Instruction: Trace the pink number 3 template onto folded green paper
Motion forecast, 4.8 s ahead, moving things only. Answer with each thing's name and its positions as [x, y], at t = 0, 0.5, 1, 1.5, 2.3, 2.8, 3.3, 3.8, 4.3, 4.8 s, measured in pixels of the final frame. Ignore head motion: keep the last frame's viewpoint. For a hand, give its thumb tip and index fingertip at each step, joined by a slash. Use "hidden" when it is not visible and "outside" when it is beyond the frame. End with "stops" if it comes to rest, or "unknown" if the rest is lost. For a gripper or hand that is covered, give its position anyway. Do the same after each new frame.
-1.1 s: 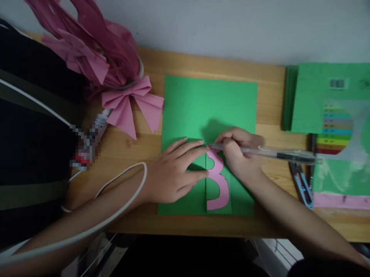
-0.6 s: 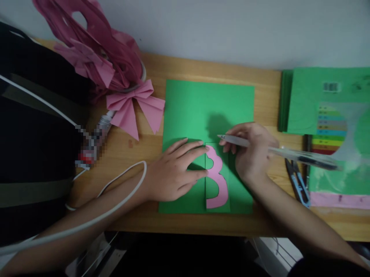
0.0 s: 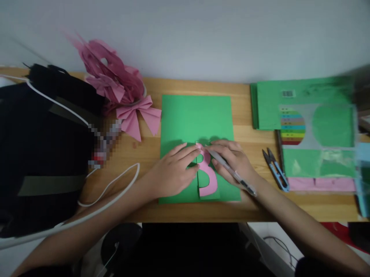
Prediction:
clear ballpoint pen: [231, 172] [230, 158] [238, 138] [238, 141] [239, 141] [236, 141] [240, 148] [241, 151] [244, 152] [246, 153]
left hand: [196, 173]/[199, 168] [208, 175]/[205, 161] [203, 164]/[206, 157] [202, 166]/[206, 157] [209, 169]/[206, 157] [208, 169]/[206, 156] [209, 169]/[206, 156] stops
right hand: [214, 159]/[206, 150] [213, 151]/[204, 143] [215, 123]/[205, 128] [217, 122]/[204, 136] [211, 135]/[207, 143] [209, 136]/[205, 142] [212, 139]/[208, 145] [213, 139]/[209, 147] [215, 142]/[210, 149] [214, 144]/[211, 152]

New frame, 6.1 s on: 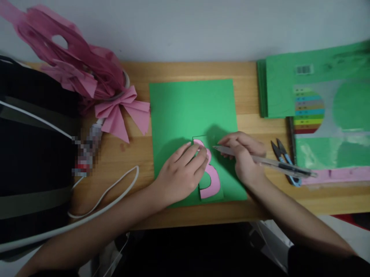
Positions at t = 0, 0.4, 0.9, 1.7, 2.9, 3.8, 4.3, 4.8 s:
clear ballpoint pen: [263, 162] [256, 159] [256, 158] [258, 159] [266, 165] [267, 166] [267, 168] [265, 171]
right hand: [231, 141]/[221, 148] [225, 144]/[217, 151] [225, 143]/[216, 151] [226, 144]/[218, 152] [228, 149]/[221, 157] [228, 151]/[222, 160] [226, 154]/[219, 163] [225, 157]/[219, 169]

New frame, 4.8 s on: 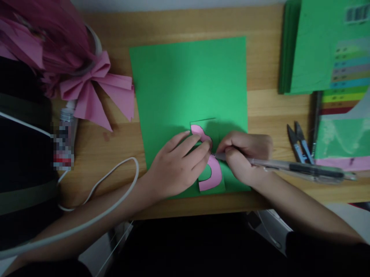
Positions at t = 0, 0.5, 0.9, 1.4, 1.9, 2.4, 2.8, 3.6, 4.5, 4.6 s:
clear ballpoint pen: [282, 165] [319, 167] [261, 188] [248, 184] [248, 185] [253, 187] [256, 190] [268, 198] [265, 200] [266, 201]
left hand: [206, 156]/[210, 150] [204, 153]/[211, 150] [203, 153]/[204, 153] [200, 152]/[207, 150] [199, 153]/[207, 151] [201, 153]/[205, 152] [201, 154]/[207, 152] stops
right hand: [229, 147]/[222, 161] [253, 140]/[240, 150] [221, 160]/[207, 166] [214, 159]/[201, 165] [211, 160]/[200, 165] [216, 159]/[201, 165] [218, 160]/[203, 165] [228, 167]/[215, 173] stops

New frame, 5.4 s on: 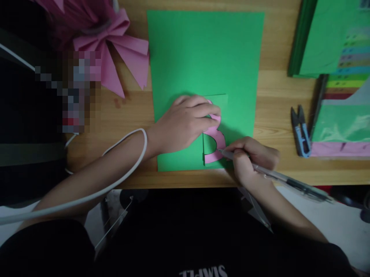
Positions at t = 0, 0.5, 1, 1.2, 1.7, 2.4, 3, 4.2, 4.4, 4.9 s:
clear ballpoint pen: [275, 175] [271, 181] [265, 182] [264, 181] [260, 179] [289, 182] [240, 206] [279, 146] [278, 147] [280, 149]
left hand: [213, 126]/[215, 127] [213, 127]/[215, 127] [213, 125]/[215, 127] [213, 125]/[215, 127] [213, 124]/[215, 128] [212, 126]/[215, 127] [212, 141]/[216, 126] [210, 157]/[214, 140] stops
right hand: [237, 149]/[224, 155] [232, 153]/[221, 158] [228, 154]/[216, 159] [226, 154]/[214, 159] [222, 154]/[212, 160] [278, 161]/[242, 147] [212, 199]/[206, 170] [241, 126]/[229, 132] stops

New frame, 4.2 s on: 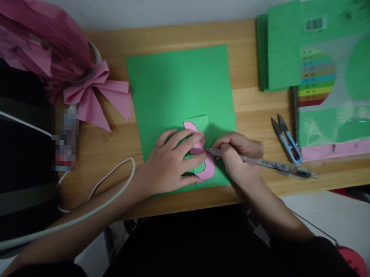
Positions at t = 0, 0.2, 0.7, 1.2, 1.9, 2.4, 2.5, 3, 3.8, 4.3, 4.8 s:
clear ballpoint pen: [260, 162] [259, 164] [262, 166] [265, 174] [260, 190] [262, 197] [262, 198] [261, 202] [259, 210] [259, 214] [248, 223]
left hand: [201, 176]/[202, 158] [202, 175]/[203, 158] [201, 176]/[203, 158] [201, 176]/[203, 159] [203, 175]/[203, 159] [202, 176]/[203, 163] [202, 175]/[203, 163] [202, 175]/[204, 162] [203, 176]/[207, 162] [203, 176]/[206, 162] [204, 176]/[207, 164]
right hand: [223, 144]/[213, 151] [222, 144]/[212, 152] [222, 145]/[213, 152] [225, 149]/[216, 156] [226, 157]/[217, 160] [228, 161]/[218, 163] [228, 162]/[218, 164] [230, 166]/[220, 167] [230, 172]/[221, 172] [230, 175]/[222, 175] [224, 205]/[215, 180]

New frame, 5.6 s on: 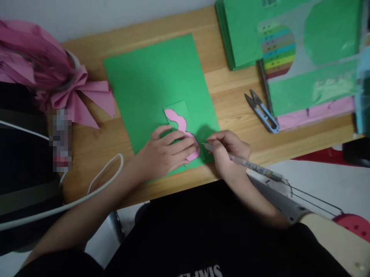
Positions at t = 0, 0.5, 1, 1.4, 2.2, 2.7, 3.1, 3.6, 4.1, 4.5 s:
clear ballpoint pen: [245, 163] [241, 165] [241, 171] [242, 177] [242, 179] [241, 181] [240, 182] [240, 183] [240, 185] [244, 188]
left hand: [192, 155]/[197, 147] [192, 154]/[195, 151] [190, 156]/[194, 153] [190, 156]/[194, 153] [188, 156]/[193, 153] [188, 156]/[195, 153] [189, 156]/[194, 153] [192, 153]/[192, 155] stops
right hand: [215, 140]/[207, 143] [212, 143]/[203, 146] [214, 147]/[204, 150] [214, 151]/[205, 152] [215, 152]/[205, 154] [215, 154]/[205, 157] [215, 155]/[205, 158] [214, 156]/[204, 159] [213, 158]/[203, 161] [214, 160]/[203, 163]

